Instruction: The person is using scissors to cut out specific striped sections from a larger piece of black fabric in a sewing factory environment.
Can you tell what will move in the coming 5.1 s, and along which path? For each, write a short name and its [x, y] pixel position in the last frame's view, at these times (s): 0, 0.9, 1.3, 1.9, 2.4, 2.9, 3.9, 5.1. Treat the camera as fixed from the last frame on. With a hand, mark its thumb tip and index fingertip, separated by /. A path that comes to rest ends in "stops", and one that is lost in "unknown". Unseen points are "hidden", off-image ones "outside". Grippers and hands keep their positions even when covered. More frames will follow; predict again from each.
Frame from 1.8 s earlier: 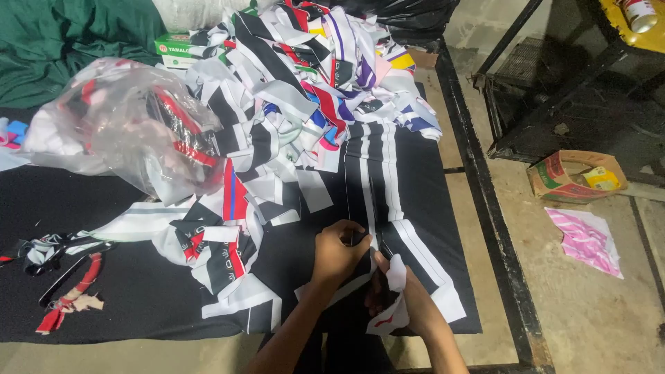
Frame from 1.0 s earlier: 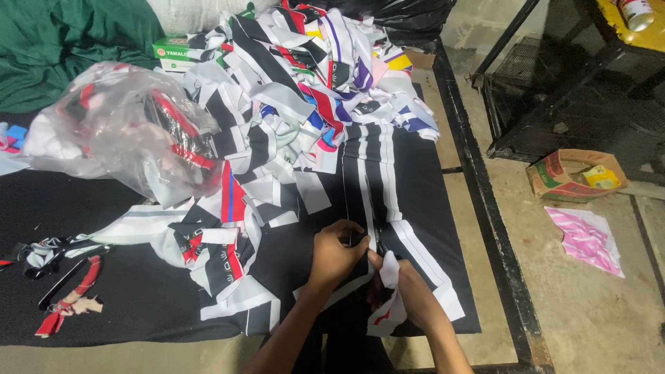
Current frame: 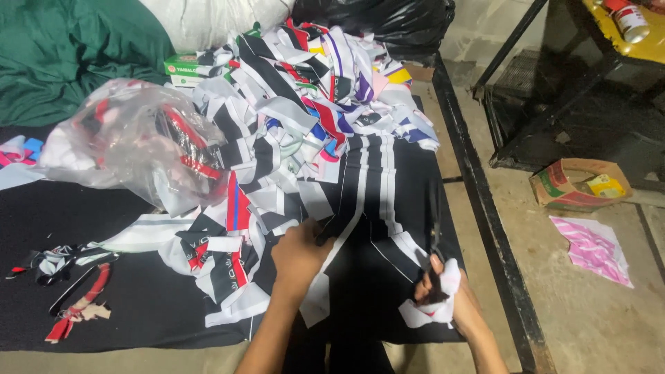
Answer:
black scissors with cloth-wrapped handle: [435, 249] [385, 297] [382, 285] [380, 276] [379, 276] [378, 273] [376, 275] [426, 272]
left hand: [332, 239]/[322, 237] [353, 228]/[348, 222] [354, 236]/[363, 232] [362, 239]/[365, 236] [364, 239]/[366, 235] [364, 241]/[366, 237] [363, 242]/[364, 238] [341, 231]/[328, 233]
right hand: [457, 265]/[430, 280] [400, 312]/[387, 346] [398, 292]/[364, 315] [372, 283]/[377, 316] [372, 280]/[376, 315] [369, 279]/[379, 311] [365, 280]/[384, 317] [465, 314]/[447, 327]

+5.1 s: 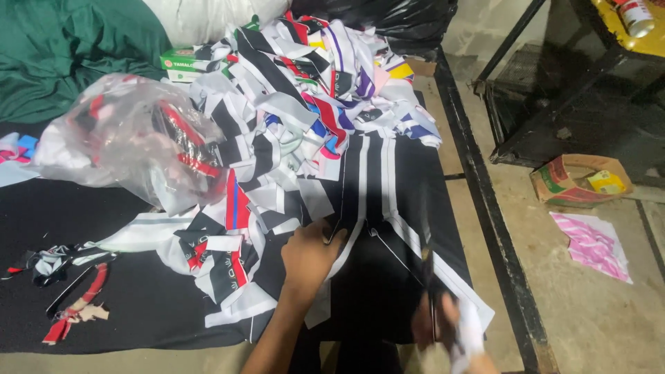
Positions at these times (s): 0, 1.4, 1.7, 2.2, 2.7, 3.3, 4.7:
black scissors with cloth-wrapped handle: [428, 274] [381, 302] [377, 293] [376, 289] [377, 293] [377, 292] [375, 284]
black fabric piece with white stripes: [374, 219] [374, 229] stops
left hand: [343, 232]/[329, 234] [353, 231]/[347, 247] [355, 236]/[340, 251] [361, 239]/[345, 257] [361, 238]/[343, 255] [363, 239]/[341, 254] [363, 244]/[341, 254]
right hand: [468, 316]/[450, 329] [389, 318]/[384, 345] [374, 301]/[372, 341] [372, 295]/[369, 334] [372, 301]/[370, 340] [367, 298]/[367, 333] [373, 286]/[368, 332]

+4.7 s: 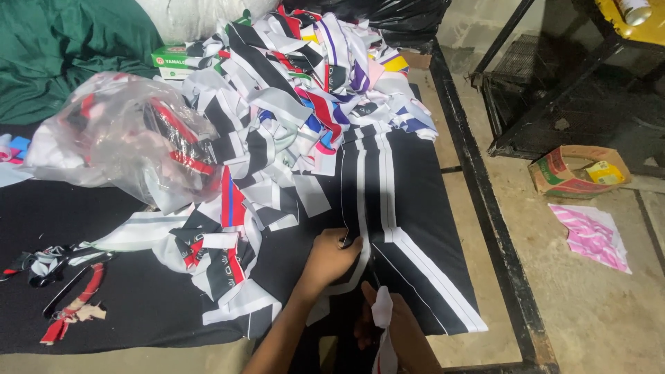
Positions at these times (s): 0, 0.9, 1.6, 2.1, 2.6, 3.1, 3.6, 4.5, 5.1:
black scissors with cloth-wrapped handle: [372, 278] [404, 294] [442, 270] [388, 309] [382, 281] [380, 278] [380, 280] [378, 274] [379, 271]
left hand: [361, 238]/[338, 249] [346, 229]/[326, 237] [358, 224]/[338, 232] [362, 232]/[355, 233] [363, 233]/[366, 240] [362, 235]/[366, 241] stops
right hand: [371, 280]/[366, 326] [425, 324]/[422, 321] [452, 283]/[431, 318] [408, 331]/[415, 341] [385, 293]/[373, 311] [388, 294]/[381, 322] [380, 293]/[374, 298] [372, 278]/[377, 320] [374, 278]/[379, 312]

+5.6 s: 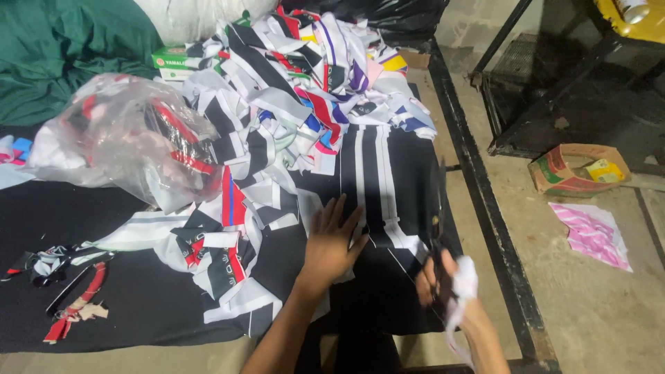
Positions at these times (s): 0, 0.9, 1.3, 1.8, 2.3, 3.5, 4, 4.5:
black scissors with cloth-wrapped handle: [436, 244] [395, 304] [384, 288] [381, 280] [378, 279] [375, 281] [373, 283] [376, 275]
left hand: [365, 233]/[361, 207] [355, 223]/[346, 216] [357, 226]/[337, 246] [363, 231]/[339, 246] stops
right hand: [448, 254]/[436, 290] [419, 325]/[404, 333] [392, 304]/[373, 334] [381, 294]/[375, 328] [368, 285]/[363, 322] [369, 283]/[364, 323] [364, 285]/[368, 329] [367, 278]/[369, 317]

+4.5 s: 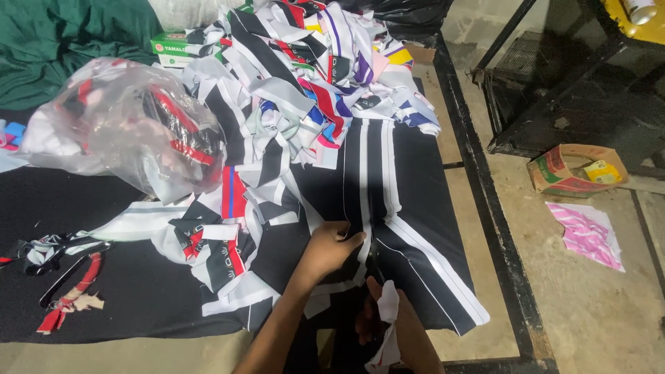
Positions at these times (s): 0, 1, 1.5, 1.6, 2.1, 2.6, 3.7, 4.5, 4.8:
black scissors with cloth-wrapped handle: [374, 272] [377, 265] [375, 263] [374, 264] [372, 262] [410, 273] [396, 301] [384, 289] [382, 291]
left hand: [364, 232]/[340, 242] [366, 236]/[337, 243] [368, 237]/[345, 241] [368, 236]/[350, 238] [367, 240]/[337, 244] [338, 213]/[324, 224] [343, 214]/[336, 217] [343, 212]/[341, 217] [353, 219]/[343, 222]
right hand: [366, 275]/[366, 313] [367, 271]/[368, 309] [366, 267]/[368, 315] [366, 266]/[367, 317] [363, 261]/[362, 310] [419, 293]/[413, 327] [411, 319]/[405, 346] [389, 303]/[377, 334] [397, 309]/[387, 329]

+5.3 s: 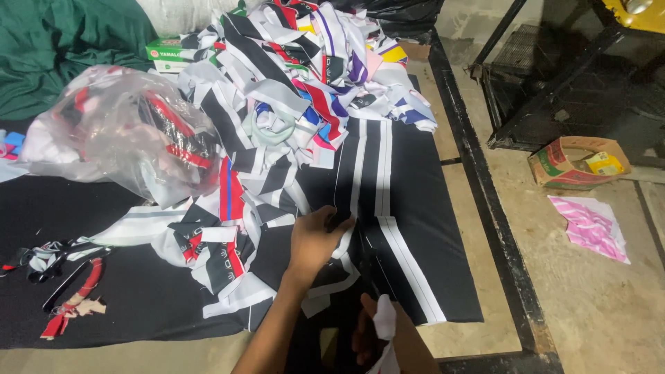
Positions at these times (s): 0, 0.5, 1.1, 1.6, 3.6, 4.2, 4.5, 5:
black scissors with cloth-wrapped handle: [370, 282] [370, 284] [370, 283] [371, 283] [366, 279] [368, 274] [366, 270] [366, 269]
left hand: [352, 220]/[333, 220] [340, 217]/[336, 210] [341, 232]/[328, 231] [352, 227]/[325, 224] [349, 235]/[323, 238] [351, 237]/[323, 238] [353, 238]/[324, 239] [355, 244]/[325, 241]
right hand: [361, 292]/[359, 327] [364, 295]/[361, 323] [366, 293]/[362, 324] [379, 301]/[369, 322] [357, 287]/[359, 321] [376, 289]/[364, 292] [359, 273]/[360, 316] [362, 272]/[362, 310]

